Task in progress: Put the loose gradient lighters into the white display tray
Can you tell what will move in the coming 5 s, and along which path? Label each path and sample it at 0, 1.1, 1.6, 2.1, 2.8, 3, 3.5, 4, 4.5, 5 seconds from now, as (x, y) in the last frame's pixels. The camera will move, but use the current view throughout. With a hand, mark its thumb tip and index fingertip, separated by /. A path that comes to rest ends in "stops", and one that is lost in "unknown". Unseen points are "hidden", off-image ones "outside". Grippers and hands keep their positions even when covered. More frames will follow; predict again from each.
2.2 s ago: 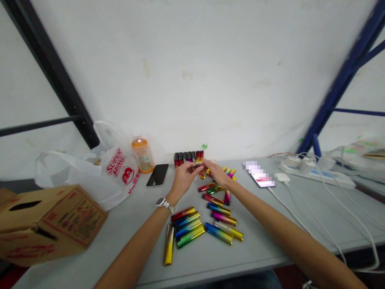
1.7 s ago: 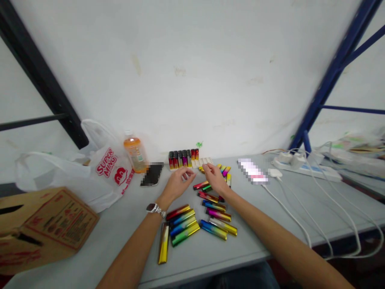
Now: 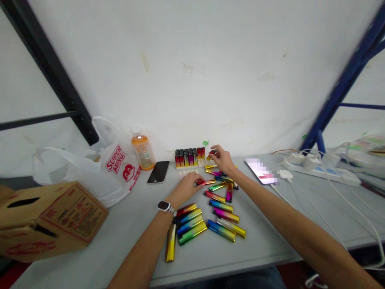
red-gold gradient lighter: (206, 182) (202, 180) (203, 174) (199, 168) (215, 170) (216, 170) (215, 169) (220, 160) (216, 153) (213, 153)
red-gold gradient lighter: (215, 197) (215, 197) (215, 197) (215, 197) (215, 197) (215, 197) (216, 196) (210, 191) (207, 185) (207, 185)
left hand: (204, 185)/(205, 183) (200, 184)/(198, 182) (201, 176)/(199, 175) (203, 168)/(201, 166) (206, 181)/(209, 181) (209, 190)/(210, 187) (211, 196)/(210, 192) (205, 192)/(205, 190) (204, 187)/(201, 186) (204, 186)/(201, 186)
right hand: (211, 155)/(209, 150) (207, 151)/(205, 147) (206, 157)/(205, 146) (200, 163)/(199, 172) (211, 167)/(213, 176) (211, 166)/(213, 176) (209, 167)/(212, 167) (215, 158)/(212, 157) (212, 153)/(213, 150) (213, 153)/(211, 153)

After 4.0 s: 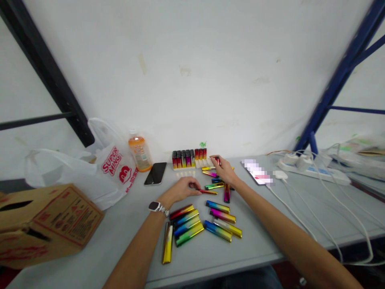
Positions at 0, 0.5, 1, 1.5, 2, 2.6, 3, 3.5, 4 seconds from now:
red-gold gradient lighter: (217, 161) (213, 155) (210, 154) (212, 154) (209, 156) stops
red-gold gradient lighter: (207, 192) (204, 186) (204, 186) (204, 185) (204, 186) (205, 185) (205, 186) (205, 186) (200, 178)
left hand: (202, 193)/(202, 191) (201, 188)/(198, 187) (201, 186)/(199, 187) (200, 186)/(199, 186) (200, 186)/(199, 187) (201, 186)/(200, 187) (201, 187)/(199, 187) (202, 186)/(200, 187) (196, 174)/(194, 176)
right hand: (212, 159)/(210, 159) (209, 154)/(210, 151) (210, 154)/(208, 154) (211, 150)/(209, 149) (209, 152)/(207, 152) (209, 150)/(211, 151) (208, 152)/(208, 149) stops

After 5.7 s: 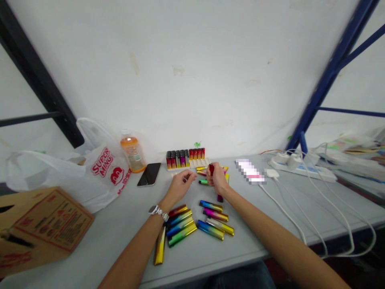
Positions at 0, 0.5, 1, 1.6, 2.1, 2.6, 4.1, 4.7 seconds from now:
red-gold gradient lighter: (211, 171) (212, 162) (207, 153) stops
green-gold gradient lighter: (203, 182) (203, 182) (203, 182) (203, 182) (205, 181) (194, 169) (205, 165) (190, 157)
magenta-gold gradient lighter: hidden (205, 174) (205, 174) (205, 174) (205, 174) hidden (204, 177) (197, 180)
left hand: (196, 175)/(197, 178) (197, 176)/(197, 181) (197, 178)/(197, 182) (201, 185)/(204, 182) (202, 185)/(202, 184) (199, 170)/(197, 168) (198, 182)/(202, 177) (190, 185)/(195, 183)
right hand: (212, 160)/(210, 172) (209, 157)/(210, 158) (208, 152)/(208, 150) (208, 151)/(205, 151) (206, 156)/(206, 147) (201, 162)/(195, 180) (199, 164)/(201, 165) (191, 154)/(190, 153)

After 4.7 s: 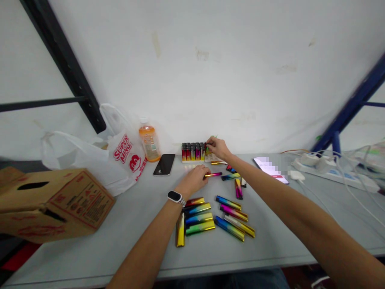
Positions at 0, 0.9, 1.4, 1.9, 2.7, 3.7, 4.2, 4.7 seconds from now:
magenta-gold gradient lighter: (213, 174) (210, 160) (223, 159) (229, 163) hidden (211, 148) stops
left hand: (206, 178)/(211, 176) (211, 160)/(208, 161) (221, 174)/(216, 178) (217, 176)/(216, 180) (218, 176)/(217, 181) (215, 177)/(213, 182) (215, 177)/(214, 181) (210, 167)/(209, 172)
right hand: (208, 146)/(206, 145) (217, 146)/(211, 153) (220, 158)/(221, 162) (224, 157)/(227, 169) unknown

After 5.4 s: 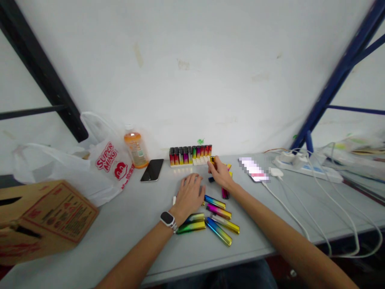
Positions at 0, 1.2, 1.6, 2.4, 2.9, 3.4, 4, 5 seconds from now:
gold gradient lighter: (213, 162) (213, 170) (221, 168) (219, 169) (210, 163) (203, 152) stops
blue-gold gradient lighter: hidden hidden (199, 182) (197, 184) (197, 184) (192, 171) (189, 167) (217, 168)
red-gold gradient lighter: (184, 205) (184, 205) (184, 205) (184, 205) (184, 205) (184, 205) (184, 205) (191, 183)
left hand: (204, 187)/(204, 182) (210, 181)/(205, 182) (208, 179)/(204, 184) (204, 185)/(202, 183) (201, 189)/(202, 186) (199, 172)/(199, 168) (193, 164)/(186, 165) (200, 170)/(197, 178)
right hand: (208, 163)/(211, 166) (212, 161)/(208, 164) (221, 159)/(220, 170) (219, 160)/(217, 172) (208, 160)/(207, 160) (204, 151)/(203, 149) (202, 150)/(200, 148) (216, 158)/(214, 169)

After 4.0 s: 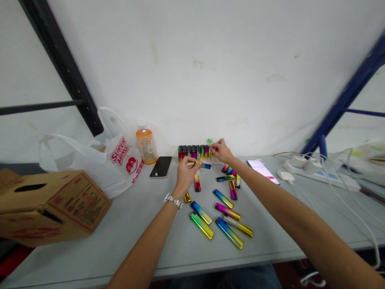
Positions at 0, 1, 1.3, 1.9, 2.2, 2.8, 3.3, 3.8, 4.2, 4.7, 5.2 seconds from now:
blue-gold gradient lighter: (200, 165) (228, 167) (229, 167) (228, 167) (227, 162) (219, 150) stops
red-gold gradient lighter: (197, 182) (200, 181) (201, 181) (201, 180) (199, 181) (205, 179) (206, 176) (206, 173) (205, 169) (206, 166) (220, 168)
left hand: (203, 162)/(196, 162) (211, 169)/(206, 176) (212, 170)/(208, 177) (211, 172)/(207, 177) (203, 178)/(197, 176) (208, 180)/(203, 179) (209, 179)/(204, 179) (210, 175)/(205, 176) (209, 169)/(205, 172) (212, 164)/(207, 167) (220, 170)/(215, 161)
right hand: (211, 149)/(209, 147) (227, 157)/(224, 168) (230, 156)/(224, 168) (227, 159)/(224, 167) (221, 158)/(222, 160) (217, 151)/(217, 147) (215, 150)/(212, 148) (215, 150)/(214, 145) (216, 149)/(216, 146) (211, 165)/(213, 175) (221, 157)/(219, 173)

